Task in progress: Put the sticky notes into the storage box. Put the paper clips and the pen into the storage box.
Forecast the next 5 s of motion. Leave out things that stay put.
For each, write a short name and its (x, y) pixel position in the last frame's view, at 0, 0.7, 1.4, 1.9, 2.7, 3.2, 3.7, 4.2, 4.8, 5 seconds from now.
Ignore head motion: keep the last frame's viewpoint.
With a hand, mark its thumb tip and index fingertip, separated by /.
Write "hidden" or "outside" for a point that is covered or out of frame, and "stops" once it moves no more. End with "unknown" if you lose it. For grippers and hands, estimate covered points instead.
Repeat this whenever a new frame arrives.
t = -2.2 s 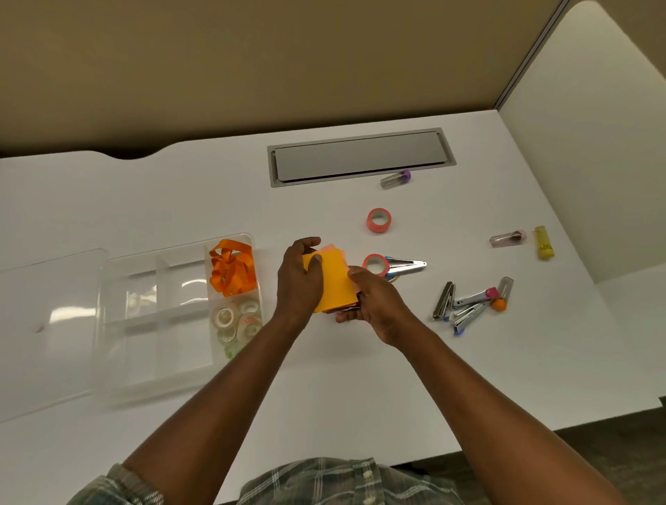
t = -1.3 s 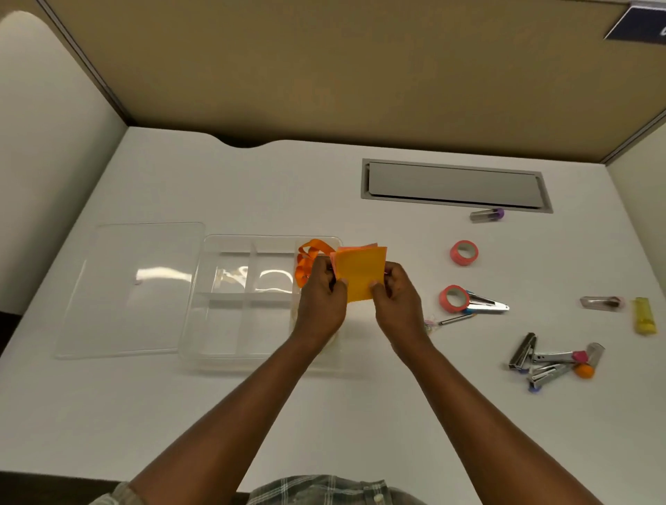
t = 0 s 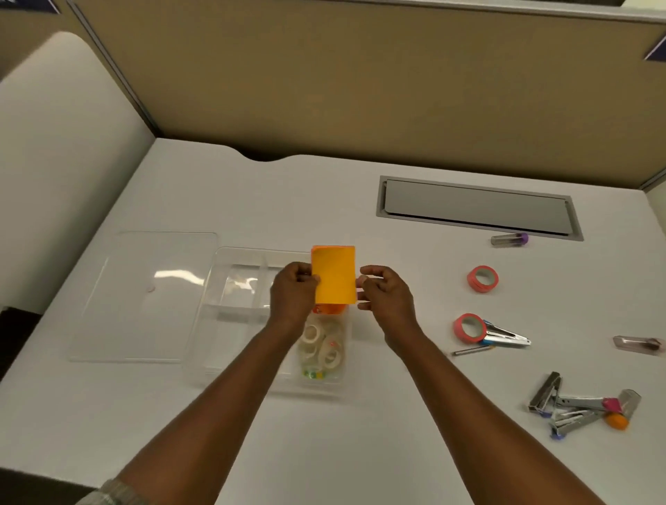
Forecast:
orange sticky notes stack: (334, 275) (286, 284) stops
bag of colored paper clips: (426, 361) (426, 361) (435, 366) (441, 368) (462, 366) (412, 343) (290, 287) (267, 276) (272, 291) (273, 293)
slim pen: (472, 350) (472, 350) (472, 350) (472, 350) (464, 344) (444, 330) (309, 263) (290, 248) (289, 262) (281, 265)
left hand: (307, 275)/(305, 269) (269, 281)/(269, 278) (366, 301)/(358, 288) (423, 371)/(413, 349) (446, 359)/(429, 359) (391, 334)/(386, 326) (293, 267)/(266, 277) (266, 271)/(261, 277) (259, 274)/(259, 271) (259, 278)/(257, 275)
right hand: (359, 278)/(359, 273) (302, 309)/(324, 277) (389, 346)/(397, 323) (479, 404)/(483, 377) (488, 367)/(479, 341) (449, 350)/(449, 347) (314, 285)/(310, 284) (288, 272)/(283, 272) (283, 283)/(287, 281) (287, 283)/(284, 285)

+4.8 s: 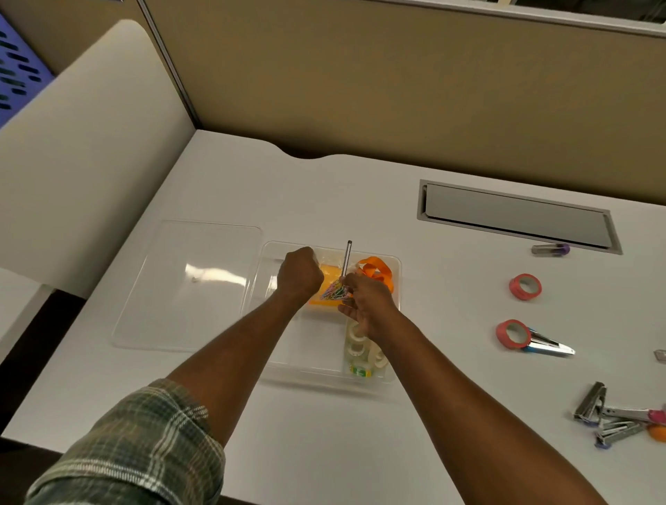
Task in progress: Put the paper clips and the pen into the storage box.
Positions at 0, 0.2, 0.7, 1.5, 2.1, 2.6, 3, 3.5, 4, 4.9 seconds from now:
bag of colored paper clips: (334, 288) (334, 291) (333, 294) (335, 286) (337, 287) (344, 298) (354, 300) stops
slim pen: (347, 261) (338, 263) (343, 273) (346, 273) (350, 274) (363, 282) (371, 285) stops
left hand: (314, 271)/(313, 268) (312, 275)/(310, 272) (329, 267)/(321, 270) (331, 295)/(330, 291) (334, 296)/(333, 291) (336, 297)/(338, 290) (349, 304)/(351, 297) (381, 317)/(380, 308) (443, 348)/(437, 335) (540, 394)/(530, 367)
right hand: (341, 281)/(343, 280) (345, 282)/(341, 284) (351, 284)/(351, 288) (344, 283)/(350, 268) (346, 289)/(345, 288) (351, 310)/(358, 301) (364, 311)/(366, 297) (393, 319)/(394, 303) (446, 346)/(451, 334) (618, 423)/(615, 405)

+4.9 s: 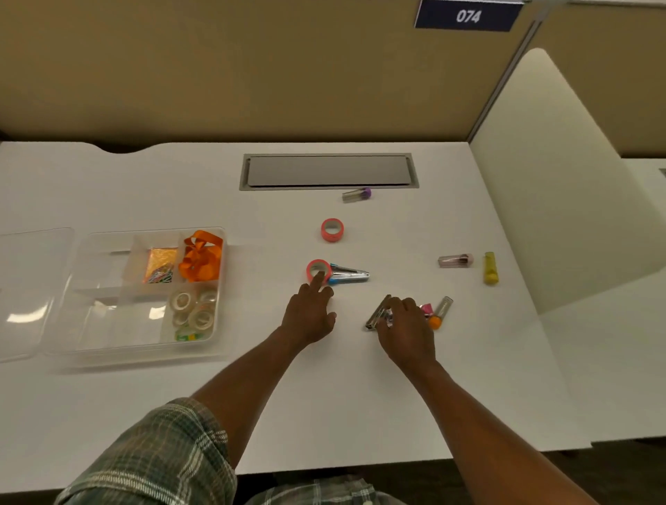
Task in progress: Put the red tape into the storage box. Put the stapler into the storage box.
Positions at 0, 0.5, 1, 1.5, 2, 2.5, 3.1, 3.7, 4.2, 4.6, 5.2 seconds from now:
red tape roll: (318, 271) (339, 284) (364, 301) (363, 292) (313, 262) (256, 268) (126, 253) (110, 267) (105, 278) stops
red tape roll: (332, 229) (332, 229) (332, 229) (332, 229) (332, 229) (336, 230) (200, 220) (130, 248) (113, 257) stops
left hand: (334, 315)/(329, 295) (322, 310)/(331, 305) (367, 304)/(371, 301) (357, 277)/(364, 270) (311, 248)/(312, 265) (247, 255)/(247, 269) (116, 250)/(110, 265) (84, 274)/(88, 270) (133, 258)/(130, 246) (235, 256)/(230, 243) (358, 296)/(354, 282)
right hand: (385, 321)/(386, 307) (438, 319)/(444, 309) (439, 319)/(444, 319) (376, 283)/(378, 276) (318, 252)/(313, 250) (334, 249)/(337, 234) (177, 231)/(190, 227) (120, 252)/(112, 250) (146, 256)/(150, 240) (248, 264)/(254, 248) (390, 304)/(392, 290)

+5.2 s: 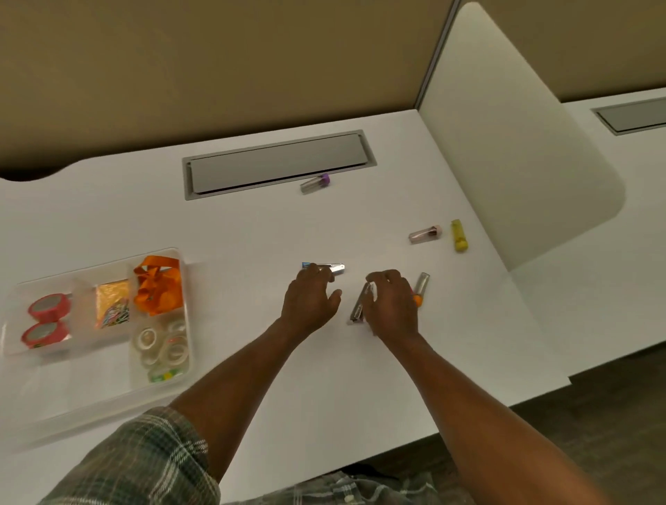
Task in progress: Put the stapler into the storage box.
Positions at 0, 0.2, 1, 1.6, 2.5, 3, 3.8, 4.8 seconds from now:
dark metal stapler: (360, 303) (365, 300) (352, 288) (298, 304) (221, 318) (75, 341) (106, 357) (106, 365)
light blue stapler: (327, 269) (327, 269) (327, 269) (318, 272) (252, 288) (115, 337) (120, 354) (124, 357)
left hand: (338, 293)/(331, 279) (366, 303)/(350, 296) (350, 277)/(353, 284) (302, 291)/(302, 290) (211, 296)/(222, 304) (80, 337)/(78, 349) (99, 352)/(88, 347) (353, 331)/(347, 315)
right hand: (371, 294)/(370, 279) (409, 302)/(404, 289) (429, 279)/(437, 268) (335, 285)/(323, 258) (239, 292)/(240, 283) (94, 349)/(106, 317) (98, 354)/(105, 327) (320, 376)/(324, 352)

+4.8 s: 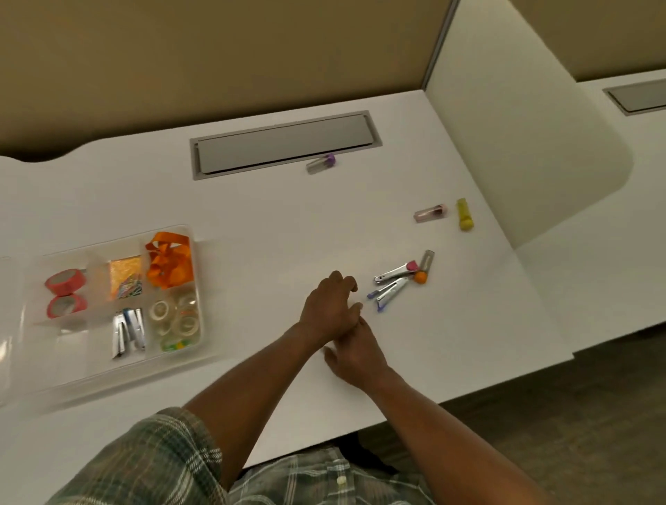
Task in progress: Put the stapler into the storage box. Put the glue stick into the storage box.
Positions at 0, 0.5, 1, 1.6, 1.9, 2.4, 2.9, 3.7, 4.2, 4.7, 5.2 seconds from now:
purple-tipped stapler: (389, 293) (398, 288) (374, 283) (336, 286) (319, 281) (199, 283) (111, 326) (122, 342) stops
pink stapler: (396, 273) (396, 273) (396, 273) (388, 271) (364, 257) (230, 272) (128, 319) (135, 327) (139, 333) stops
clear tube with orange cap: (424, 267) (424, 267) (424, 267) (424, 267) (424, 267) (424, 267) (424, 267) (424, 267) (424, 267) (427, 258) (383, 257)
left hand: (359, 304)/(354, 289) (390, 304)/(383, 283) (377, 279)/(362, 288) (329, 286)/(327, 298) (308, 287)/(311, 295) (195, 290)/(202, 292) (115, 330)/(111, 352) (172, 292)/(156, 296) (336, 266)/(322, 267) (399, 260)/(387, 267) (394, 236)/(395, 247)
right hand: (327, 347)/(332, 326) (342, 342)/(332, 315) (382, 308)/(395, 314) (402, 271)/(394, 270) (361, 260)/(361, 258) (220, 263)/(224, 254) (115, 321)/(118, 294) (180, 294)/(188, 280) (352, 260)/(360, 251) (420, 262)/(434, 246) (422, 224)/(423, 224)

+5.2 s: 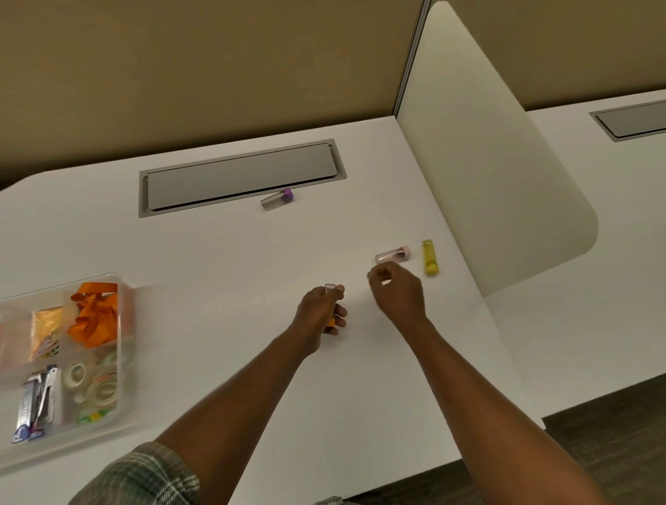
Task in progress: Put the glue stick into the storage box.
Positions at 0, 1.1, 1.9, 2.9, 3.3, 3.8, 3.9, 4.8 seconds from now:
clear tube with orange cap: (331, 308) (238, 340) outside outside hidden hidden hidden outside
yellow tube: (430, 257) (324, 291) outside outside hidden hidden hidden hidden
left hand: (341, 288)/(343, 298) (240, 305)/(251, 323) outside outside outside outside (0, 411)/outside (242, 262)/(228, 249)
right hand: (372, 274)/(374, 272) (313, 305)/(323, 284) outside outside outside/(12, 350) (96, 341)/(106, 327) (115, 340)/(124, 327) (280, 272)/(284, 267)

